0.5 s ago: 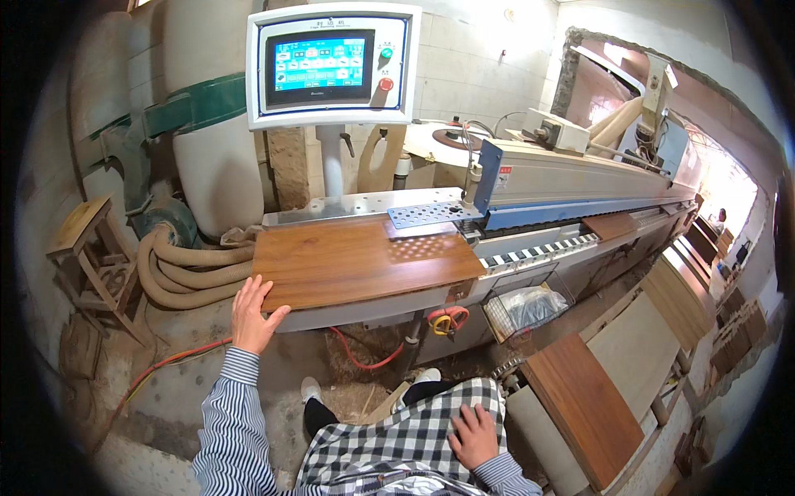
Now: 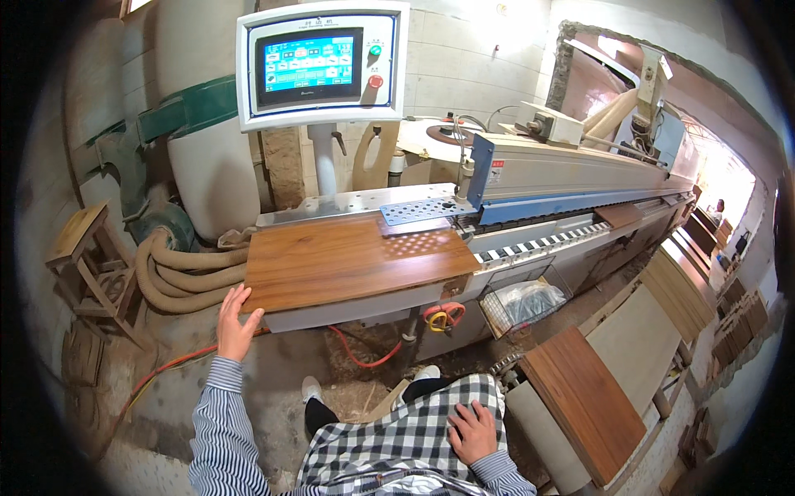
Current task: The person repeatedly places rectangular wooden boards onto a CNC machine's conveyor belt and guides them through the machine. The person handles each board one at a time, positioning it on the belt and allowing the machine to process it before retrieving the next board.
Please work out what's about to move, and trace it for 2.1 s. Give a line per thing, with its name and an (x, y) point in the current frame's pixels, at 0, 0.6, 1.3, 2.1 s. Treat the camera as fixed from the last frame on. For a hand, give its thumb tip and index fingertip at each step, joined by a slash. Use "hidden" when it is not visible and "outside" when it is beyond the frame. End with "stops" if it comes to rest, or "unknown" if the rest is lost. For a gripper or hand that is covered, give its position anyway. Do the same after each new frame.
brown wood-grain board: (359, 259) (365, 259) (428, 253) (428, 253)
left hand: (259, 313)/(246, 291) (265, 312)/(250, 286) (325, 302)/(316, 276) (321, 304)/(314, 281)
right hand: (453, 430)/(453, 419) (452, 430)/(453, 418) (523, 367)/(526, 348) (564, 429)/(546, 435)

